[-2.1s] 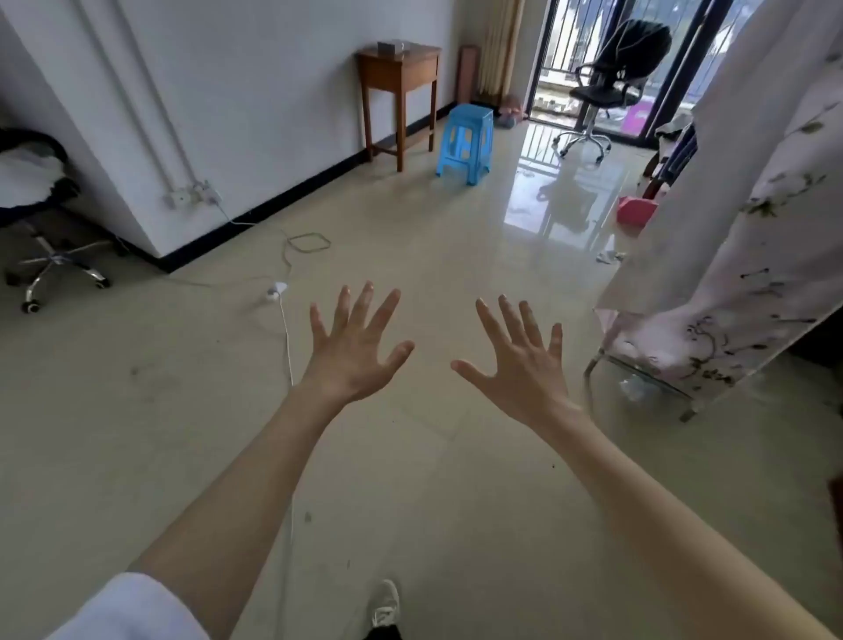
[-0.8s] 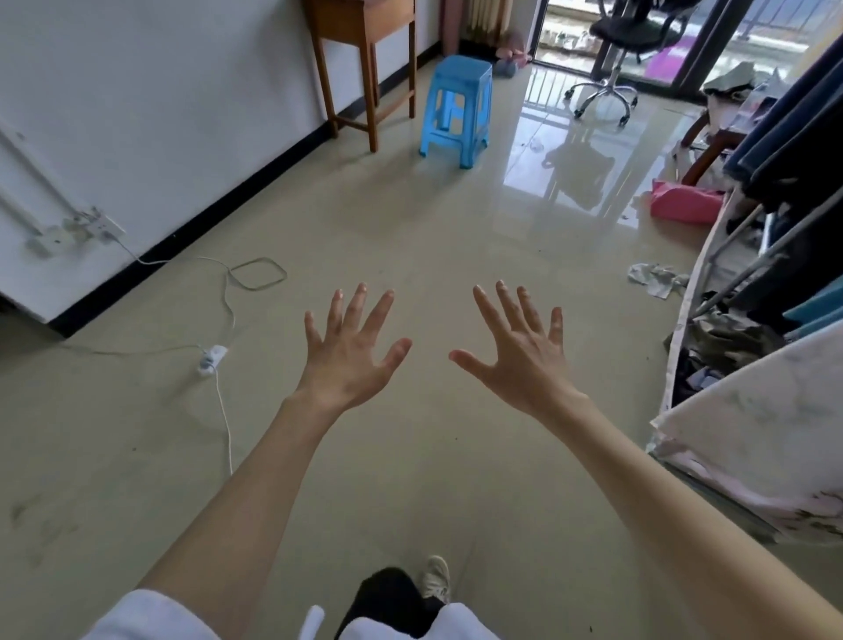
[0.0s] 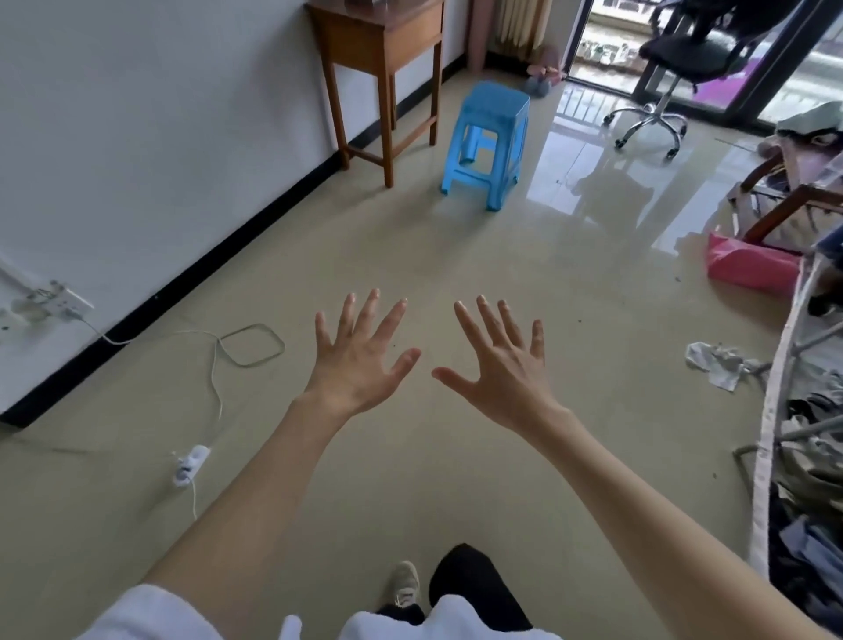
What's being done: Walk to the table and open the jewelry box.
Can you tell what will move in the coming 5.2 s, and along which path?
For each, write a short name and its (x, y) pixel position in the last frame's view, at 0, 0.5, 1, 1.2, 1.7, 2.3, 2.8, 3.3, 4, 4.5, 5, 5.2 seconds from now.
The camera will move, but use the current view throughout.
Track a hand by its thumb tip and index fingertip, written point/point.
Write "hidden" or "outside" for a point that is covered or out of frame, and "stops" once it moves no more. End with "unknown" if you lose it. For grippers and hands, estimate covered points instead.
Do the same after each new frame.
left hand: (415, 346)/(401, 293) (451, 198)/(438, 167) (451, 113)/(440, 92) (440, 89)/(430, 70) (433, 39)/(426, 27) outside outside outside outside outside outside outside
right hand: (432, 366)/(459, 297) (467, 200)/(482, 155) (465, 114)/(475, 82) (451, 88)/(460, 60) (444, 37)/(453, 16) outside outside outside outside outside outside outside

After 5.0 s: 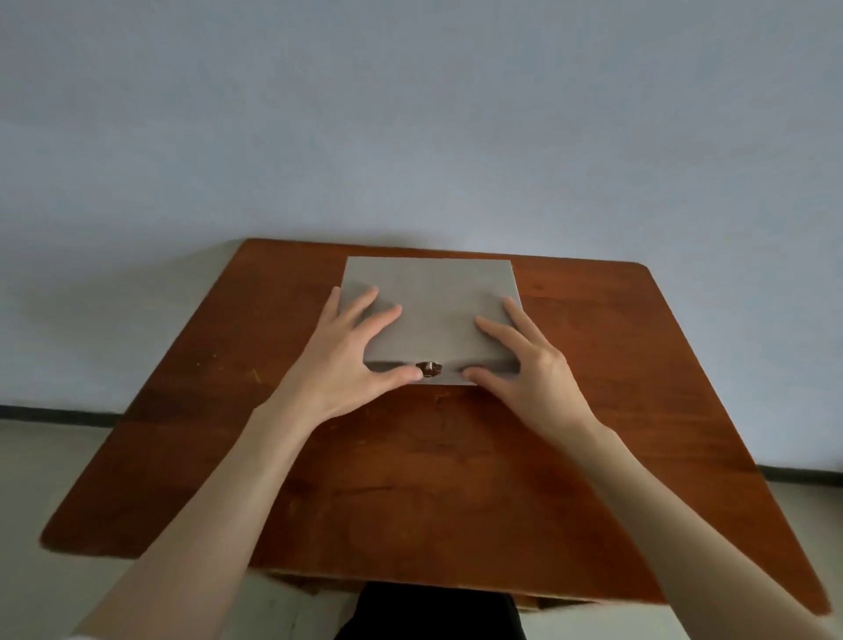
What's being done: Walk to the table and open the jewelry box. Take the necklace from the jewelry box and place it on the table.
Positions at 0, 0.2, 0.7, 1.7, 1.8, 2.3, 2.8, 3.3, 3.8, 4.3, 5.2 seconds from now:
gray jewelry box: (429, 321) (434, 333) (433, 333) (436, 337) (434, 335) (435, 331) (444, 284) (465, 266) stops
thin silver chain necklace: hidden hidden hidden hidden hidden hidden (392, 181) (392, 181) (407, 174) (402, 177) (377, 129)
left hand: (422, 372)/(401, 301) (430, 400)/(406, 321) (438, 395)/(395, 337) (410, 380)/(353, 310) (389, 385)/(336, 334) (339, 277)/(346, 265) (370, 189)/(357, 163) (396, 188)/(380, 159) (401, 185)/(395, 184) (396, 181)/(400, 185) (350, 121)/(353, 124)
right hand: (465, 373)/(478, 316) (479, 389)/(492, 333) (486, 386)/(500, 347) (493, 376)/(537, 331) (493, 376)/(531, 337) (507, 260)/(525, 254) (531, 170)/(545, 150) (544, 159)/(557, 142) (481, 188)/(470, 184) (432, 184)/(422, 183) (425, 163)/(420, 175)

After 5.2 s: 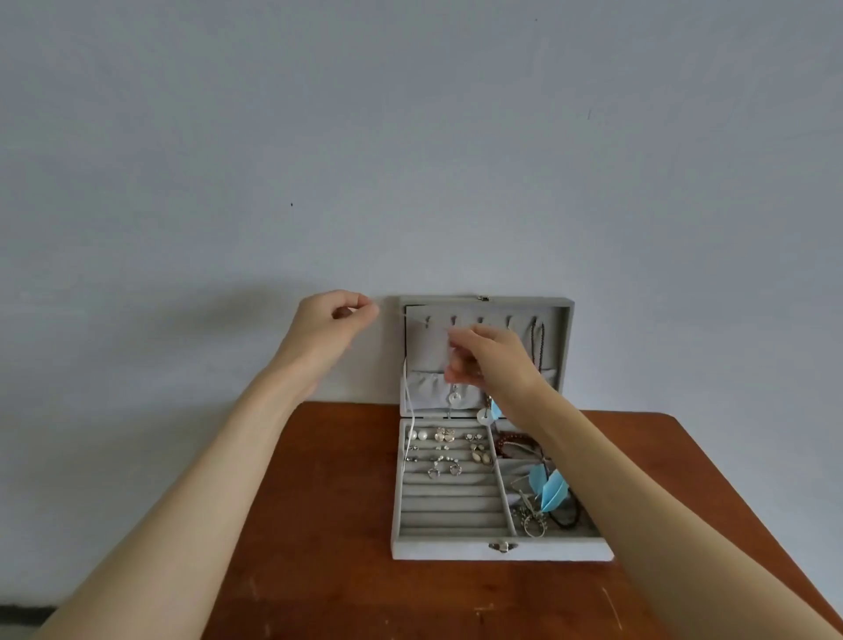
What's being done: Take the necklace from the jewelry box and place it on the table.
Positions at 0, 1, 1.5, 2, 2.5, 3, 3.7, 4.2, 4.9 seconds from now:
thin silver chain necklace: (411, 325) (287, 419) (300, 416) (305, 419) (320, 421) stops
silver necklace with round pendant: (454, 392) (454, 392) (454, 392) (454, 392) (454, 392) (454, 392) (453, 358) (471, 321) (433, 416)
left hand: (377, 305)/(380, 308) (301, 416)/(313, 429) (261, 409)/(262, 411) (257, 415)/(263, 407) (353, 392)/(367, 377) (436, 350)/(440, 359) (436, 342)/(442, 344) (423, 294)/(434, 296) (368, 392)/(361, 391)
right hand: (447, 338)/(443, 349) (341, 394)/(330, 400) (359, 413)/(356, 410) (360, 418)/(363, 412) (410, 404)/(395, 410) (469, 358)/(457, 373) (451, 359)/(448, 369) (485, 334)/(481, 349) (483, 416)/(472, 421)

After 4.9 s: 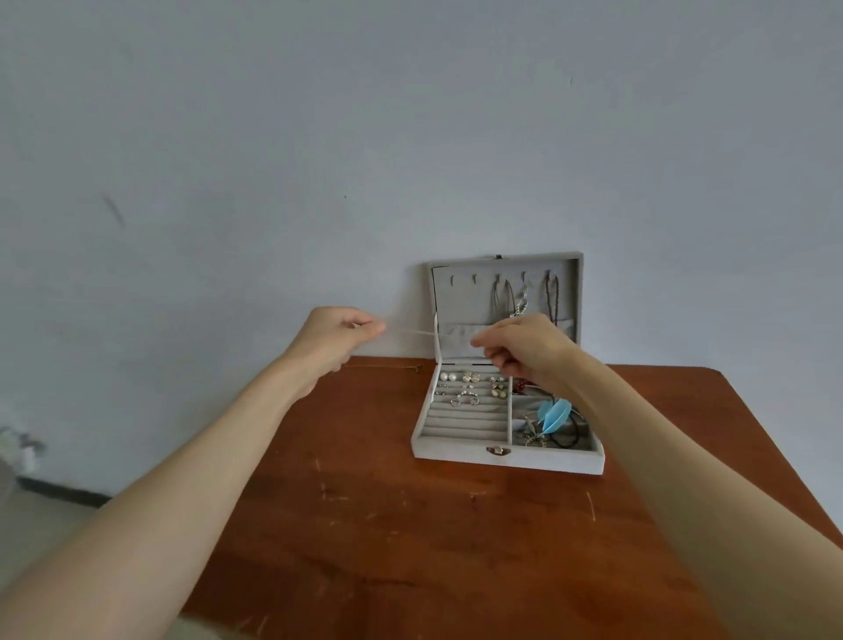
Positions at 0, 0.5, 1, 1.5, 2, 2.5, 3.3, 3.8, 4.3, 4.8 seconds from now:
silver necklace with round pendant: (428, 334) (384, 361) (364, 367) stops
brown cord necklace with disc pendant: (503, 298) (503, 298) (503, 298) (503, 298) (503, 298) (503, 298) (503, 317) (503, 310) (427, 264) (347, 338)
left hand: (385, 320)/(383, 322) (327, 350)/(331, 353) (323, 363)/(323, 365) (328, 367)/(332, 370) (363, 356)/(371, 340) (433, 358)/(442, 344) (482, 311)/(490, 300) (491, 281)/(504, 290) (402, 247)/(417, 256) (356, 386)/(368, 341)
right hand: (478, 341)/(473, 348) (438, 367)/(435, 373) (411, 364)/(411, 368) (421, 367)/(416, 364) (422, 355)/(422, 358) (494, 339)/(491, 349) (512, 292)/(526, 294) (517, 278)/(511, 284) (474, 291)/(471, 305) (348, 331)/(345, 343)

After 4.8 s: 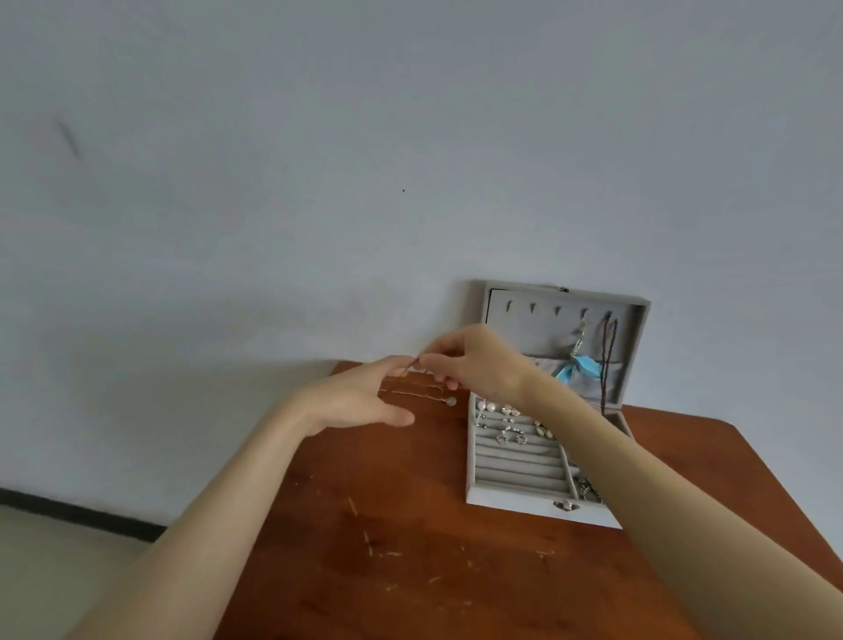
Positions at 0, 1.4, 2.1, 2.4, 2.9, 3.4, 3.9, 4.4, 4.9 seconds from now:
brown cord necklace with disc pendant: (416, 367) (396, 406) (386, 405) stops
dark red beaded necklace: (606, 366) (606, 366) (606, 366) (609, 390) (638, 353) (687, 340) (449, 388) (379, 422) (374, 420)
left hand: (413, 419)/(417, 363) (364, 381)/(364, 371) (547, 374)/(549, 343) (539, 367)/(540, 348) (560, 349)/(550, 315) (611, 286)/(626, 304) (300, 356)/(302, 368) (295, 398)/(294, 397) (298, 412)/(298, 401)
right hand: (419, 358)/(415, 373) (445, 388)/(442, 392) (624, 353)/(616, 359) (604, 339)/(598, 357) (625, 280)/(617, 289) (666, 220)/(661, 229) (566, 352)/(575, 367) (465, 411)/(459, 419) (457, 406)/(460, 413)

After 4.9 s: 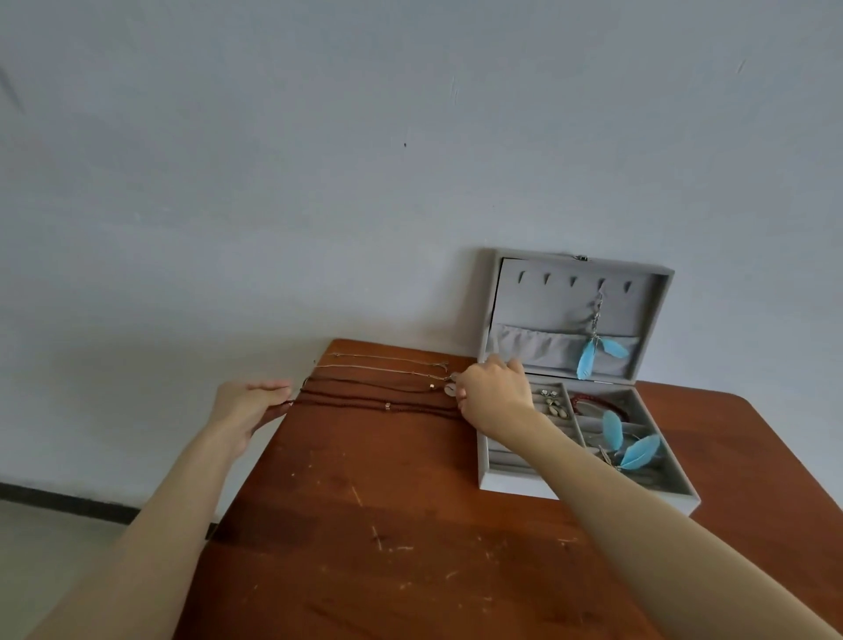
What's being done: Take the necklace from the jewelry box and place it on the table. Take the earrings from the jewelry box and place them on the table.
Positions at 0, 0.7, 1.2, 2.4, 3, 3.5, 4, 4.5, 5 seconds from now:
dark red beaded necklace: (377, 402) (413, 408) stops
blue feather earring: (595, 342) (595, 342) (595, 342) (628, 336) (640, 360) (573, 474) (539, 428) (533, 433) (524, 412)
blue feather earring: (626, 446) (626, 446) (626, 446) (623, 454) (671, 417) (666, 438) (628, 363) (609, 366) (592, 388)
left hand: (291, 395)/(290, 383) (374, 347)/(377, 335) (572, 323)/(569, 313) (619, 302)/(619, 301) (630, 308)/(635, 310) (620, 411)/(615, 418) (586, 370)/(585, 370) (569, 369)/(573, 378) (552, 343)/(560, 342)
right hand: (464, 385)/(467, 393) (515, 352)/(503, 346) (618, 318)/(603, 318) (596, 428)/(608, 438) (661, 377)/(659, 397) (656, 388)/(658, 415) (629, 319)/(622, 340) (603, 326)/(590, 348) (583, 338)/(546, 344)

